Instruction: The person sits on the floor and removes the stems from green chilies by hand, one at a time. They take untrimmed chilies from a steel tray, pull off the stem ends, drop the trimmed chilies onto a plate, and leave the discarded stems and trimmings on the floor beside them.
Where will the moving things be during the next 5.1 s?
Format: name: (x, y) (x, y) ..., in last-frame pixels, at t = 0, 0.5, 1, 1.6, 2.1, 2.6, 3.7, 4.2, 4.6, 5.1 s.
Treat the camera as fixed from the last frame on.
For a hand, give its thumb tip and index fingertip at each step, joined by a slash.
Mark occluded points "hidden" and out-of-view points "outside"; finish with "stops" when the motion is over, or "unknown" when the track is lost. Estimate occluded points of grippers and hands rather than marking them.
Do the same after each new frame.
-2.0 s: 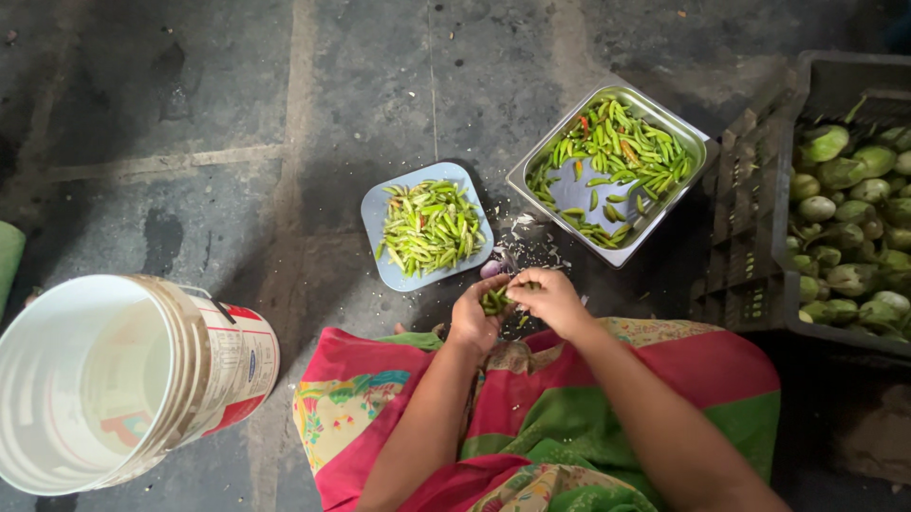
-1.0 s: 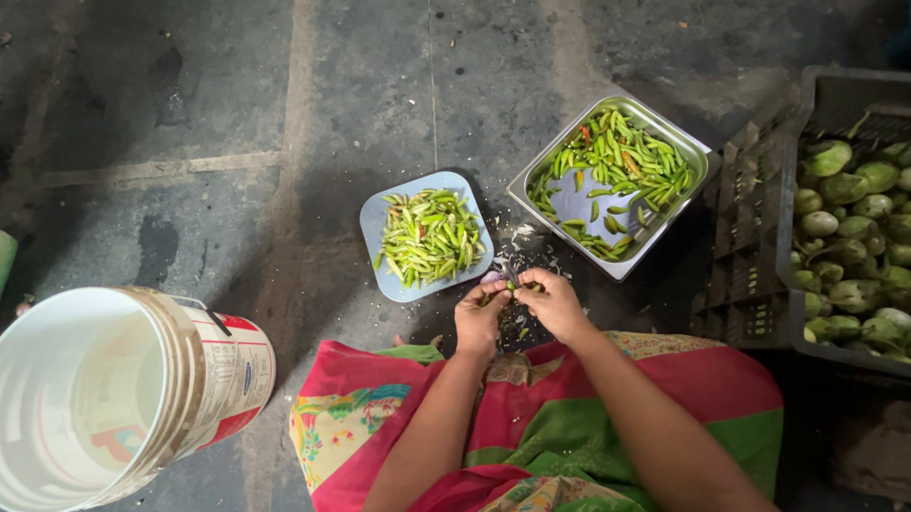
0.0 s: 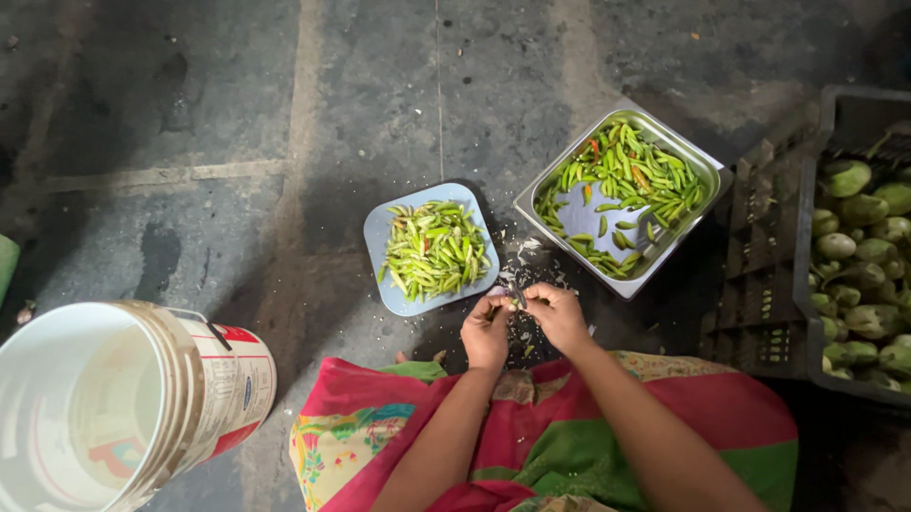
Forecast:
handful of green chilies: (507, 306) (511, 299) (504, 295) (505, 330) (504, 317) (496, 309) (493, 306) (497, 309) (497, 303) (496, 333)
right hand: (523, 302)/(521, 302) (519, 296)/(517, 298) (522, 289)/(518, 287) (531, 304)/(529, 308) (518, 318)/(519, 313) (511, 305)/(511, 300) (511, 301)/(510, 299) (518, 304)/(514, 301) (513, 299)/(512, 296) (510, 309)/(503, 308)

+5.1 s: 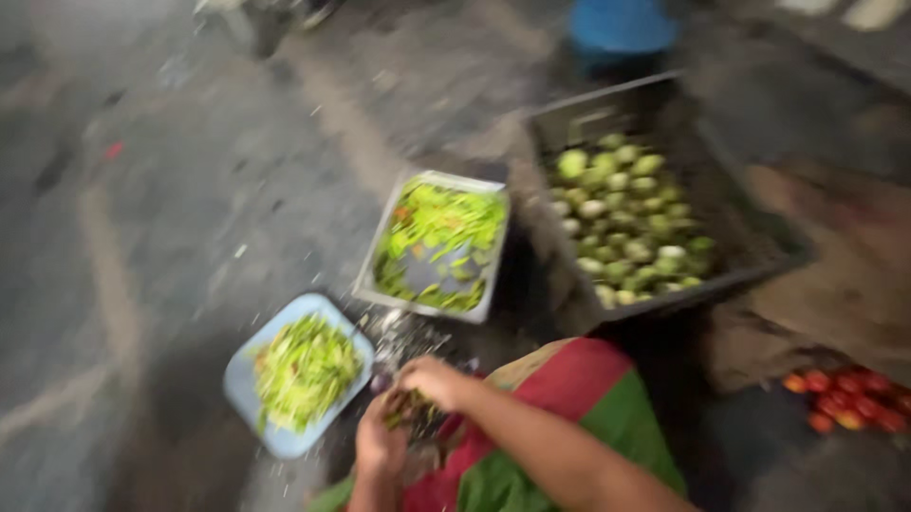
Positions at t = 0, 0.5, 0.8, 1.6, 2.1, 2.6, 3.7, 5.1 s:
handful of green chilies: (399, 412) (376, 403) (377, 395) (391, 385) (394, 386) (385, 382) (363, 390) (394, 381)
left hand: (390, 394)/(396, 381) (379, 388)/(380, 384) (387, 388)/(381, 381) (393, 379)/(387, 375) (396, 380)/(394, 378) (389, 370)/(390, 370) (365, 370)/(367, 372) (394, 378)/(392, 376)
right hand: (400, 384)/(394, 386) (391, 390)/(392, 385) (402, 378)/(401, 377) (406, 369)/(402, 368) (410, 372)/(406, 372) (402, 362)/(397, 364) (420, 335)/(413, 327) (409, 368)/(404, 365)

